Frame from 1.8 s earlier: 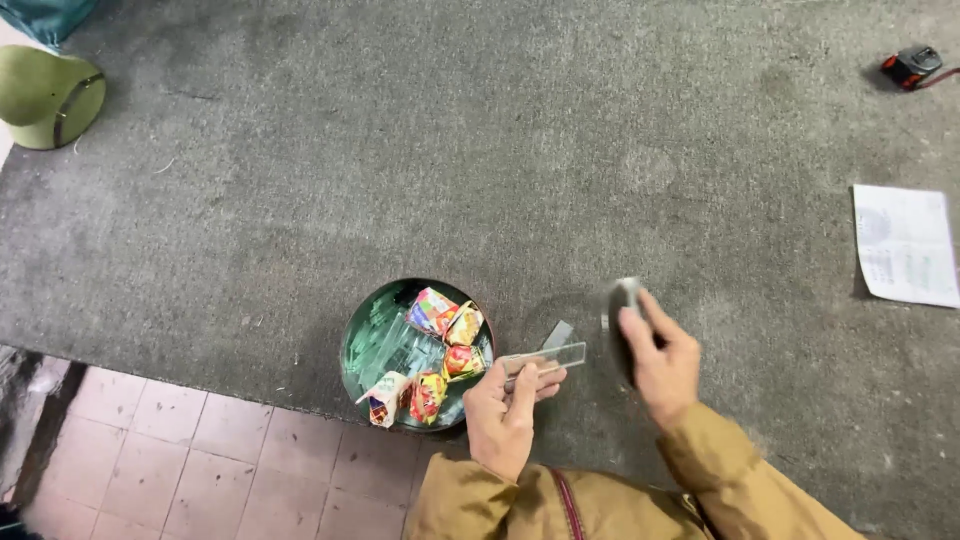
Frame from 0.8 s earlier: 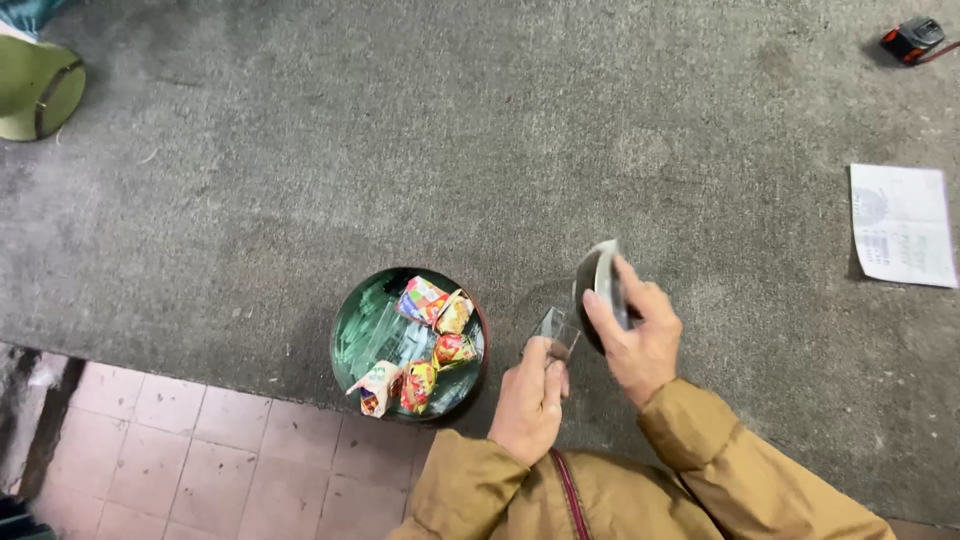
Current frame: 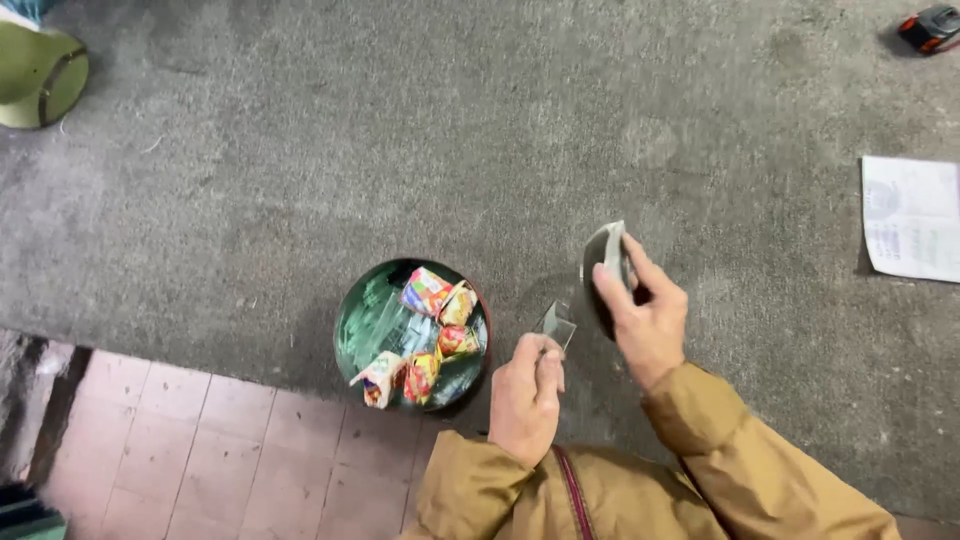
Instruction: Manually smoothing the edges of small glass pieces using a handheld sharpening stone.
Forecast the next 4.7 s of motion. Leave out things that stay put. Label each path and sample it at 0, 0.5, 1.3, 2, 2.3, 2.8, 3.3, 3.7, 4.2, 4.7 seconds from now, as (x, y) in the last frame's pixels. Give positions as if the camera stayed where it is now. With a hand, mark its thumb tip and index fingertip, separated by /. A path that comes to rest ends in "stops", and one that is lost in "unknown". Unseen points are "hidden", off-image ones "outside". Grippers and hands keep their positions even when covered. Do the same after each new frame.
dark gray sharpening stone: (606, 270) (560, 341) (597, 280) (606, 320) (570, 330) (584, 310) (567, 315) (546, 353) (601, 293) (596, 292)
small clear glass strip: (555, 337) (558, 350) (562, 370) (529, 343) (519, 372) (543, 355) (529, 355) (522, 350) (513, 343) (516, 333)
left hand: (545, 355)/(552, 371) (522, 322)/(569, 356) (549, 355)/(601, 398) (525, 363)/(535, 340) (542, 362)/(544, 345) (554, 361)/(558, 336) (535, 357)/(540, 339) (530, 378)/(536, 352) (502, 352)/(513, 343) (506, 338)/(513, 340)
right hand: (602, 282)/(619, 241) (570, 357)/(569, 298) (593, 298)/(601, 260) (607, 346)/(620, 286) (569, 359)/(582, 297) (583, 337)/(594, 288) (568, 336)/(577, 291) (552, 370)/(558, 314) (600, 306)/(607, 277) (591, 313)/(600, 273)

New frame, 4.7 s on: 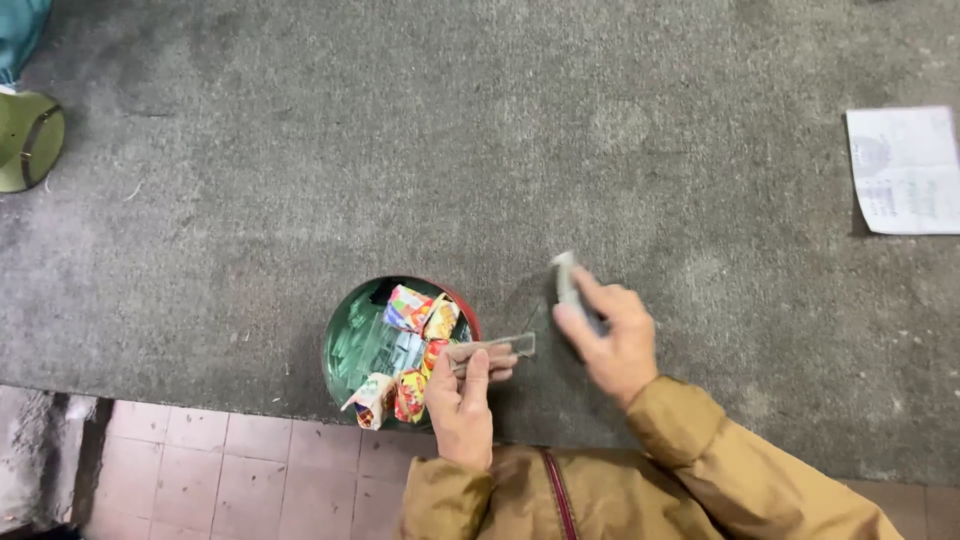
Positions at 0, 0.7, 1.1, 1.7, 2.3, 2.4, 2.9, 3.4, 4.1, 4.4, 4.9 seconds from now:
dark gray sharpening stone: (570, 295) (532, 349) (538, 389) (624, 314) (553, 343) (542, 338) (561, 301) (587, 288) (598, 313) (566, 352) (582, 353)
small clear glass strip: (492, 348) (525, 390) (523, 379) (519, 361) (520, 373) (525, 371) (539, 354) (541, 350) (527, 343) (531, 366) (535, 358)
left hand: (482, 355)/(490, 356) (530, 339)/(534, 344) (542, 351)/(552, 367) (516, 351)/(545, 353) (508, 350)/(531, 357) (515, 351)/(535, 383) (523, 356)/(549, 362) (529, 353)/(569, 347) (520, 352)/(564, 342) (534, 363)/(553, 391) (546, 367)/(550, 360)
right hand: (567, 318)/(572, 275) (547, 391)/(526, 330) (553, 422)/(532, 356) (630, 333)/(633, 282) (549, 364)/(551, 305) (535, 333)/(527, 311) (556, 318)/(569, 267) (582, 302)/(592, 258) (595, 337)/(604, 280) (564, 370)/(573, 314) (577, 382)/(586, 316)

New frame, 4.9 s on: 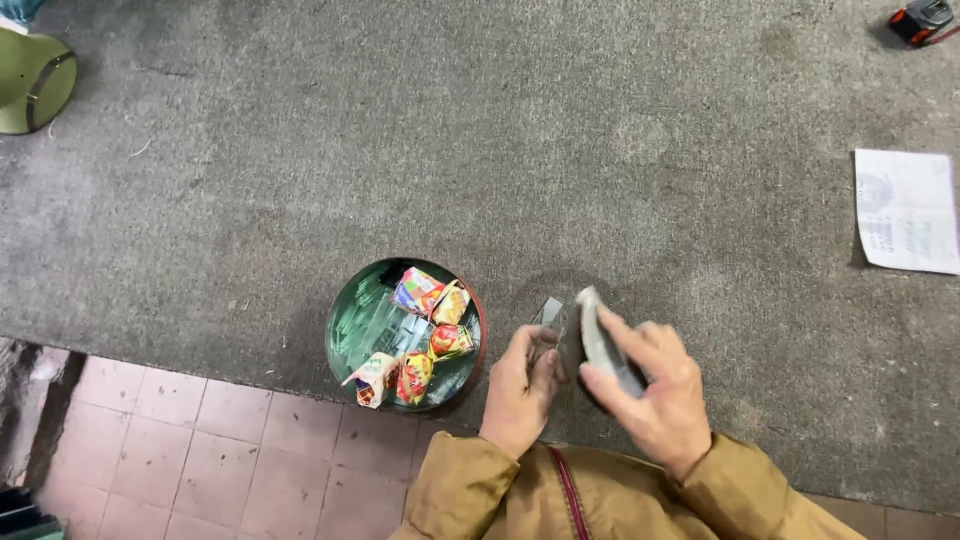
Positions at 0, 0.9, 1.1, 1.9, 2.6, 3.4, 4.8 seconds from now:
dark gray sharpening stone: (594, 342) (659, 327) (662, 362) (648, 358) (649, 361) (606, 364) (655, 337)
small clear glass strip: (543, 345) (534, 327) (532, 323) (547, 329) stops
small clear glass strip: hidden hidden hidden hidden (377, 347) (579, 397) (539, 377)
left hand: (557, 353)/(560, 347) (534, 353)/(530, 334) (538, 352)/(535, 324) (387, 338)/(373, 325) (376, 330)/(379, 324) (600, 379)/(590, 384) (531, 374)/(532, 390)
right hand: (588, 369)/(601, 306) (642, 333)/(665, 301) (649, 368)/(667, 339) (634, 369)/(661, 335) (635, 368)/(662, 341) (616, 376)/(616, 326) (654, 324)/(651, 305)

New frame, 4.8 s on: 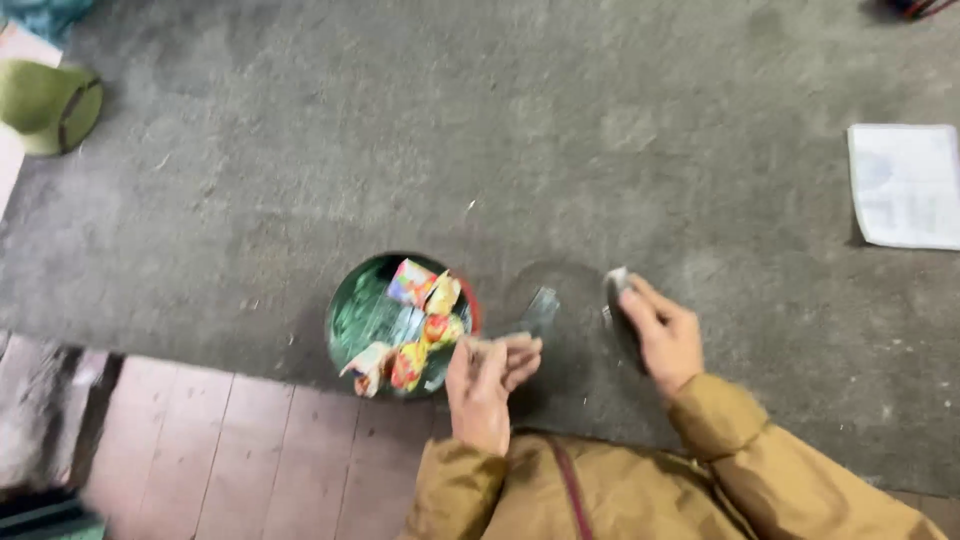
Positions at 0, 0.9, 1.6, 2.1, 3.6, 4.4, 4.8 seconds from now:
dark gray sharpening stone: (622, 307) (585, 378) (552, 363) (564, 373) (561, 361) (602, 279) (618, 302)
small clear glass strip: (502, 345) (517, 355) (534, 380) (536, 375) (535, 379) (549, 367) (540, 362)
left hand: (495, 343)/(496, 358) (524, 330)/(536, 303) (539, 331)/(545, 327) (547, 339)/(552, 322) (552, 341)/(549, 338) (550, 334)/(558, 335) (536, 332)/(553, 314)
right hand: (619, 293)/(620, 277) (602, 413)/(581, 344) (570, 382)/(549, 328) (582, 403)/(558, 336) (570, 370)/(548, 320) (601, 289)/(595, 248) (623, 310)/(622, 264)

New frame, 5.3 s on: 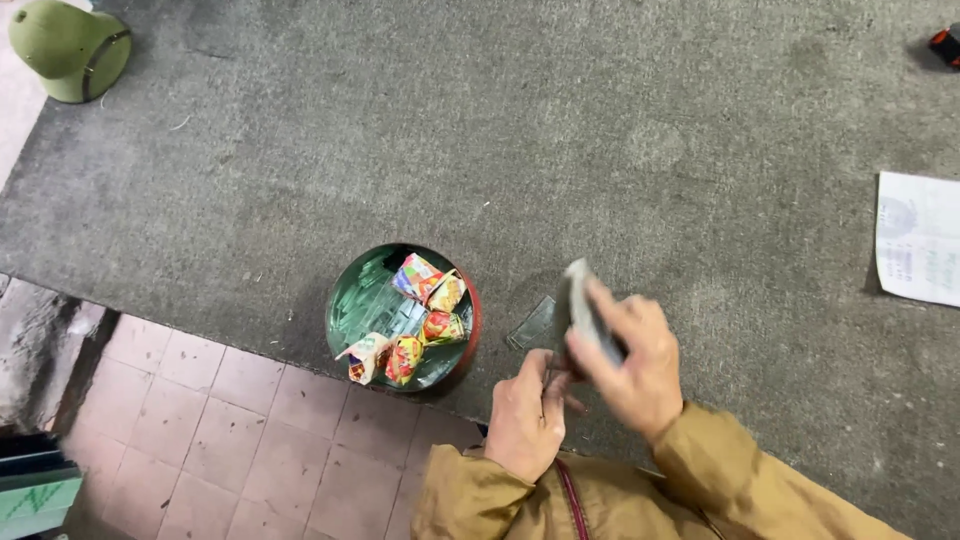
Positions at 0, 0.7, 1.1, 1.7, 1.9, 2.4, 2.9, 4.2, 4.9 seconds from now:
dark gray sharpening stone: (585, 315) (610, 309) (578, 391) (554, 417) (564, 356) (558, 391) (568, 382) (568, 332) (622, 346)
small clear glass strip: (557, 376) (541, 379) (528, 373) (537, 386) (539, 390) hidden hidden (527, 357) (524, 335)
left hand: (559, 374)/(561, 371) (550, 359)/(554, 372) (528, 335)/(532, 368) (546, 347)/(545, 376) (538, 340)/(555, 364) (548, 339)/(544, 370) (549, 329)/(546, 363) (543, 361)/(534, 365) (533, 341)/(522, 336)
right hand: (575, 343)/(580, 287) (607, 318)/(616, 275) (593, 424)/(573, 354) (563, 428)/(548, 364) (565, 390)/(549, 340) (568, 413)/(550, 350) (580, 359)/(564, 321) (575, 348)/(580, 304) (634, 343)/(637, 305)

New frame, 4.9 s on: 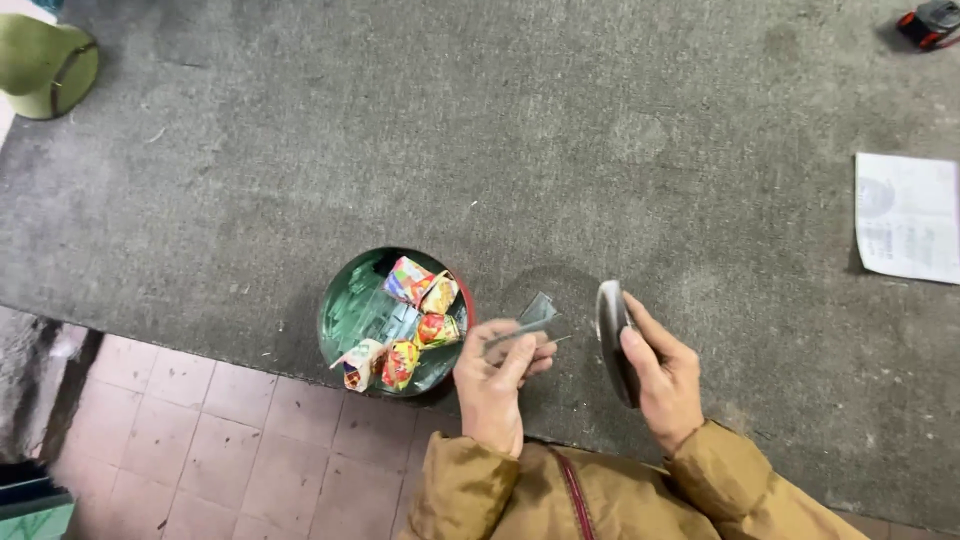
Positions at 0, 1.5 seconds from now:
dark gray sharpening stone: (617, 339) (557, 358)
small clear glass strip: (519, 333) (530, 382)
left hand: (528, 338)/(517, 334) (525, 339)/(543, 381)
right hand: (628, 335)/(629, 298) (569, 354)/(561, 303)

